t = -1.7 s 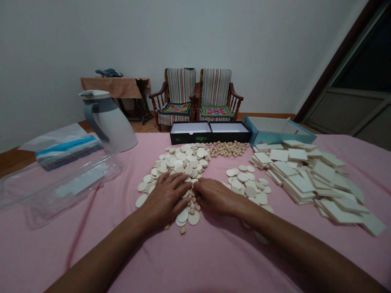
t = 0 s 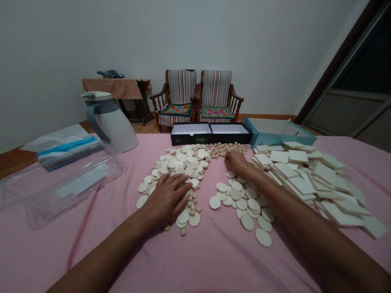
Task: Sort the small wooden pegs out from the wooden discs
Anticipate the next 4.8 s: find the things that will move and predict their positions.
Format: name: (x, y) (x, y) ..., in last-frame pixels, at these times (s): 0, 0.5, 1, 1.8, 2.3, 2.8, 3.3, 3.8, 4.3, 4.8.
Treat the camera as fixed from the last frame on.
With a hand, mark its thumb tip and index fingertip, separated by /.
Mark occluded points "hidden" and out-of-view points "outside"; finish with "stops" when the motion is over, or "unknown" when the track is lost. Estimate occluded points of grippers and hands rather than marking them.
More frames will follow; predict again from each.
right hand: (230, 162)/(226, 162) (209, 173)/(205, 173) (212, 169)/(207, 168) (208, 191)/(205, 187) (205, 190)/(201, 189) (238, 153)/(233, 145) (201, 189)/(201, 188) (212, 173)/(206, 169) (197, 184)/(194, 185) (214, 173)/(213, 177)

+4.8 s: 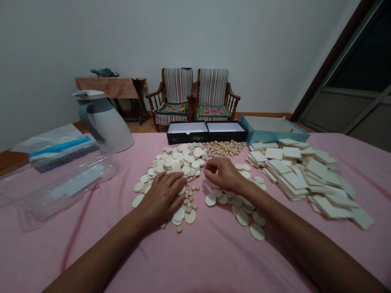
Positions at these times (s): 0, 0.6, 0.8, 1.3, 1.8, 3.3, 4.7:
right hand: (210, 171)/(209, 175) (229, 160)/(221, 155) (213, 171)/(205, 168) (217, 172)/(211, 171) (197, 195)/(191, 196) (219, 167)/(209, 162) (195, 210)/(189, 214)

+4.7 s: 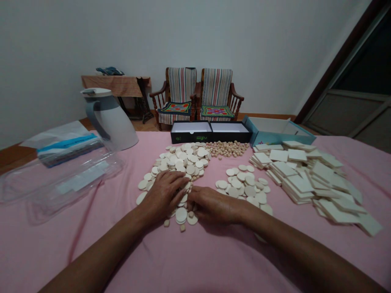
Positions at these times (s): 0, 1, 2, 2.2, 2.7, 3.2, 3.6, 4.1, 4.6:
right hand: (198, 209)/(193, 213) (203, 195)/(198, 195) (231, 161)/(226, 161) (236, 151)/(232, 148) (196, 213)/(190, 217) (214, 176)/(206, 174) (188, 231)/(187, 238) (204, 206)/(197, 207) (193, 226)/(192, 219)

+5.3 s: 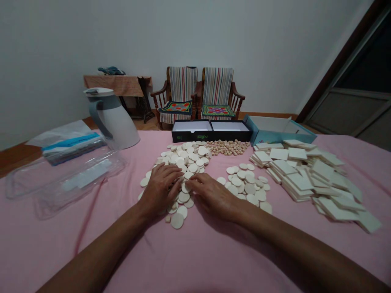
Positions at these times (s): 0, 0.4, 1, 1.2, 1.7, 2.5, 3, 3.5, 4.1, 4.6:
round wooden disc: (186, 186) (201, 180) (242, 173) (244, 173) (240, 174) (236, 176) (241, 170) hidden hidden hidden
left hand: (181, 181)/(185, 177) (183, 183)/(186, 181) (188, 193)/(187, 193) (191, 188)/(194, 189) (205, 164)/(210, 160) (200, 144)/(200, 141) (191, 147)/(189, 152) (204, 153)/(206, 154) (210, 175)/(208, 171) (205, 173)/(203, 173)
right hand: (198, 193)/(189, 191) (205, 181)/(199, 180) (243, 174)/(237, 174) (246, 173)/(240, 172) (245, 173)/(238, 173) (241, 175)/(235, 175) (246, 171)/(240, 169) (208, 189)/(212, 179) (227, 191)/(224, 186) (232, 200)/(228, 204)

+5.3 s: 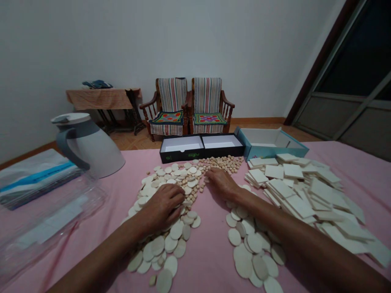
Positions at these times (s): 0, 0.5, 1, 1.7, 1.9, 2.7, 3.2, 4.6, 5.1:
left hand: (182, 205)/(185, 206) (186, 177)/(192, 174) (188, 171)/(195, 170) (196, 170)/(202, 172) (193, 173)/(200, 175) (185, 185)/(183, 186) (178, 178)/(179, 177) (184, 171)/(186, 173) (185, 179)/(187, 182)
right hand: (212, 180)/(207, 181) (210, 181)/(205, 178) (200, 181)/(196, 173) (212, 189)/(207, 185) (210, 194)/(201, 186) (210, 170)/(205, 170) (196, 163)/(195, 163) (205, 168)/(204, 167) (183, 196)/(182, 186)

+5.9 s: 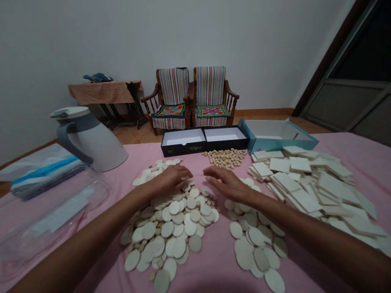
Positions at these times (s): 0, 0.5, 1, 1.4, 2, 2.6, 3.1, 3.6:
left hand: (190, 182)/(194, 182) (218, 211)/(217, 209) (209, 213)/(211, 208) (201, 227)/(206, 218) (172, 163)/(177, 161) (175, 167)/(178, 167) (170, 168)/(174, 168) (175, 165)/(175, 168)
right hand: (207, 179)/(202, 175) (225, 189)/(219, 186) (226, 210)/(219, 207) (213, 213)/(210, 214) (200, 170)/(197, 168) (192, 163)/(189, 163) (184, 172)/(181, 170) (184, 172)/(183, 166)

